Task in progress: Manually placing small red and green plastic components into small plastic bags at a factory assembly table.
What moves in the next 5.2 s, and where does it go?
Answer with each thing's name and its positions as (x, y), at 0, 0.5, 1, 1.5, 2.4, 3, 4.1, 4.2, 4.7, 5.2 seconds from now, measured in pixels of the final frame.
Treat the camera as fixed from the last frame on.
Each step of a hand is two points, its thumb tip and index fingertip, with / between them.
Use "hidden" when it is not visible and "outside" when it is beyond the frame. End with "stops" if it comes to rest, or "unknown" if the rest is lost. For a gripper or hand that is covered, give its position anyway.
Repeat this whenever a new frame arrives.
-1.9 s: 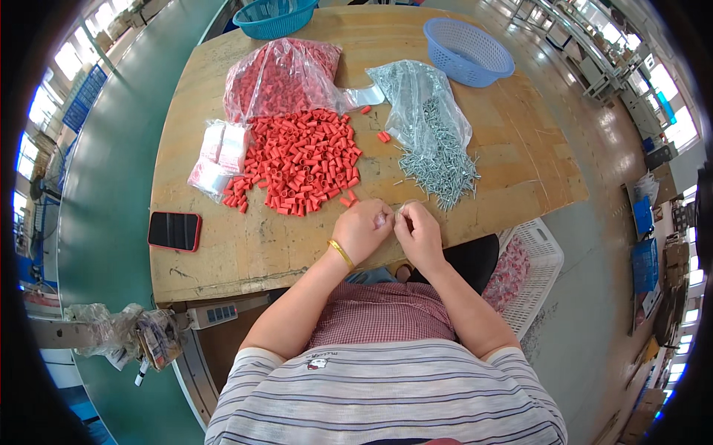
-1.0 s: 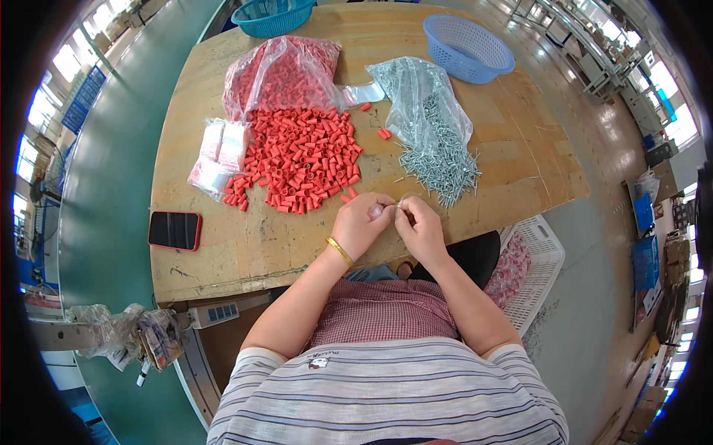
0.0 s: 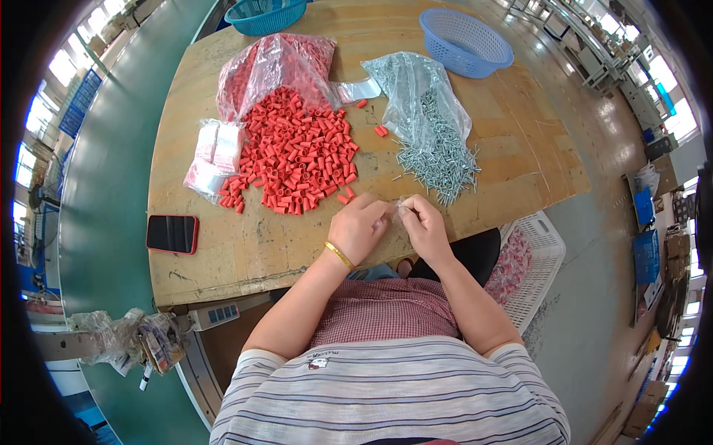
small clear zip bag: (397, 209) (393, 212) (368, 228) (372, 213) (360, 222) (375, 198) (383, 195) stops
small stack of clear zip bags: (377, 224) (377, 232) (344, 242) (351, 224) (339, 229) hidden (360, 204) (361, 204) hidden hidden
red plastic cap: (350, 192) (350, 192) (359, 193) (369, 194) (354, 217) (371, 198) (381, 192) (383, 193) (384, 196) (377, 191)
red plastic cap: (343, 199) (343, 199) hidden hidden (369, 196) (414, 208) stops
small silver screws: hidden hidden hidden hidden hidden hidden hidden hidden (399, 178) (386, 188)
left hand: (384, 220)/(390, 212) (386, 230)/(383, 222) (356, 238)/(354, 233) (356, 219)/(358, 211) (343, 227)/(347, 219) (363, 203)/(365, 196) (368, 200)/(370, 195) (368, 200)/(371, 195) stops
right hand: (401, 212)/(402, 217) (397, 213)/(398, 217) (362, 203)/(354, 193) (381, 198)/(379, 189) (372, 208)/(366, 195) (422, 174)/(420, 171) (438, 192)/(443, 189) (435, 192)/(440, 188) (402, 186)/(404, 179) (396, 194)/(396, 186)

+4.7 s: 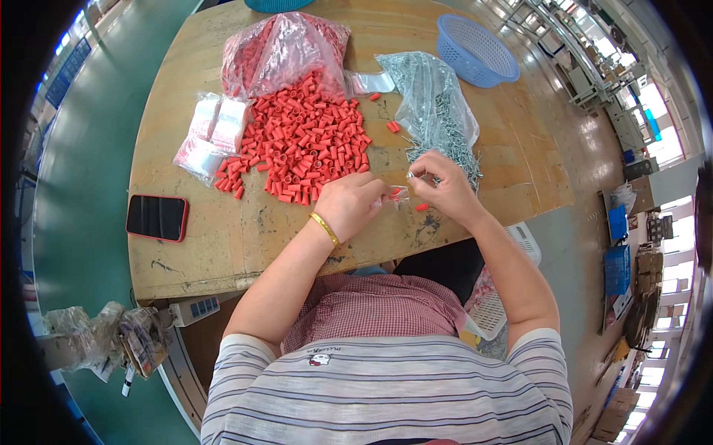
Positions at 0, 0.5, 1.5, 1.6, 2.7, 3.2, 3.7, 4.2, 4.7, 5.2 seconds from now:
small clear zip bag: (397, 196) (396, 193) (380, 173) (377, 167) (380, 185) (387, 183) (380, 189) hidden hidden hidden
small stack of clear zip bags: hidden hidden (350, 179) (343, 175) (360, 186) (350, 175) (351, 180) (370, 198) (368, 196) (365, 187)
red plastic cap: (396, 192) (391, 186) (380, 173) (377, 167) (382, 184) (390, 189) (380, 194) hidden hidden hidden
small silver screws: (411, 176) (399, 185) (381, 184) (371, 173) (381, 194) (380, 191) hidden hidden hidden hidden
left hand: (381, 199)/(386, 192) (382, 198)/(388, 190) (364, 175)/(367, 167) (361, 170)/(362, 163) (368, 184)/(371, 175) (375, 177)/(375, 173) (380, 180)/(380, 179) (382, 190)/(393, 177) (377, 186)/(390, 174) (366, 175)/(381, 160)
right hand: (413, 184)/(416, 177) (408, 191)/(408, 184) (406, 172)/(400, 161) (403, 174)/(396, 164) (394, 175)/(392, 164) (403, 176)/(401, 175) (389, 181)/(389, 182) (516, 249)/(516, 247) (398, 203)/(394, 190) (393, 179)/(387, 181)

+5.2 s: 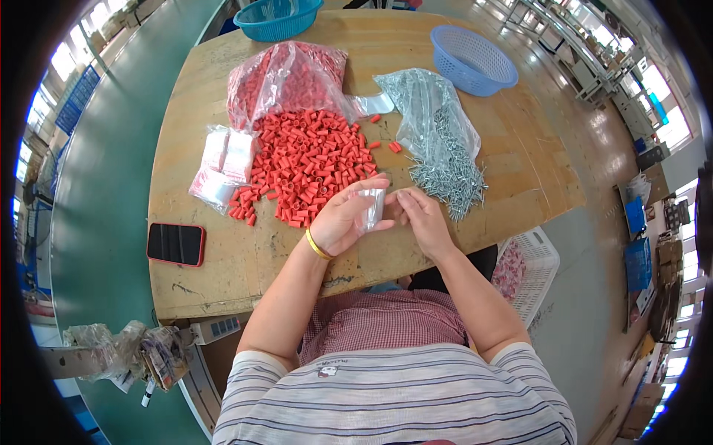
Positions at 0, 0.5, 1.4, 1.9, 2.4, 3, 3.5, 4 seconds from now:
left hand: (371, 196)/(386, 181) (384, 209)/(392, 197) (393, 205)/(393, 204) (394, 211)/(391, 209) (391, 210)/(390, 207) (389, 210)/(383, 205) (385, 209)/(380, 203) (385, 211)/(386, 201)
right hand: (399, 198)/(394, 200) (402, 200)/(400, 203) (404, 201)/(401, 203) (404, 203)/(400, 205) (403, 204)/(401, 202) (398, 206)/(402, 204) (393, 212)/(398, 209) (391, 215)/(395, 212)

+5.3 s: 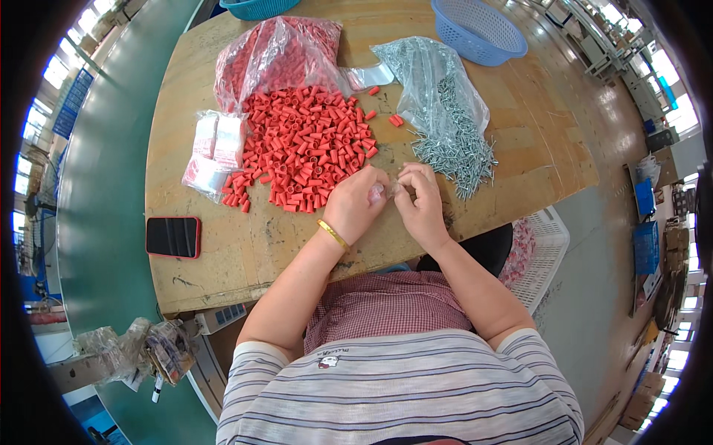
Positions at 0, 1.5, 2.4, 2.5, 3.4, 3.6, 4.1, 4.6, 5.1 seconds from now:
small clear zip bag: (392, 190) (394, 183) (397, 197) (400, 193) (400, 195) (403, 196) stops
red plastic cap: (396, 120) (406, 159) (389, 200) (393, 197) (393, 199) (396, 199) stops
small silver screws: hidden hidden hidden hidden hidden hidden (409, 145) (410, 160) (411, 179)
left hand: (384, 193)/(382, 184) (389, 193)/(388, 187) (395, 201)/(395, 190) (396, 201)/(397, 191) (399, 200)/(395, 193) (400, 203)/(396, 197) stops
right hand: (397, 191)/(402, 188) (404, 164)/(403, 159) (422, 175)/(411, 173) (425, 153)/(417, 150) (425, 144)/(424, 144) (429, 146)/(429, 145) (419, 145)/(420, 143) (430, 173)/(430, 167) (419, 179)/(420, 176)

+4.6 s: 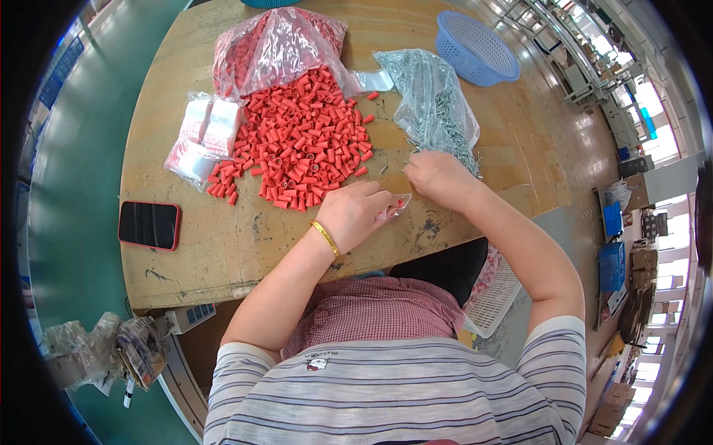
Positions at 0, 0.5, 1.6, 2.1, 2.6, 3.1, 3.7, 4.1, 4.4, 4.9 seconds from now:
small clear zip bag: (398, 206) (397, 203) (390, 187) (386, 204) hidden hidden hidden hidden hidden hidden
small clear zip bag: hidden hidden hidden hidden hidden (378, 207) (396, 199) (395, 199) (400, 200) (398, 215)
small stack of clear zip bags: hidden hidden (353, 179) (358, 194) (366, 193) (372, 203) stops
red plastic cap: (396, 208) (395, 205) (392, 193) (387, 208) hidden hidden hidden hidden hidden hidden
small silver screws: (401, 167) (404, 186) (386, 195) hidden hidden hidden hidden hidden hidden hidden
left hand: (383, 213)/(396, 202) (388, 211)/(393, 199) (379, 187)/(380, 185) (386, 197)/(387, 195) (376, 187)/(383, 167) (386, 206)/(391, 188) (390, 205)/(389, 202) (390, 207)/(382, 207) (390, 205)/(381, 202) (390, 210)/(389, 202)
right hand: (419, 182)/(419, 176) (412, 187)/(413, 184) (409, 184)/(407, 187) (396, 198)/(398, 197) (514, 249)/(514, 248) (392, 202)/(390, 202) (404, 196)/(401, 196) (403, 199)/(401, 199) (414, 191)/(414, 188) (402, 203)/(403, 202)

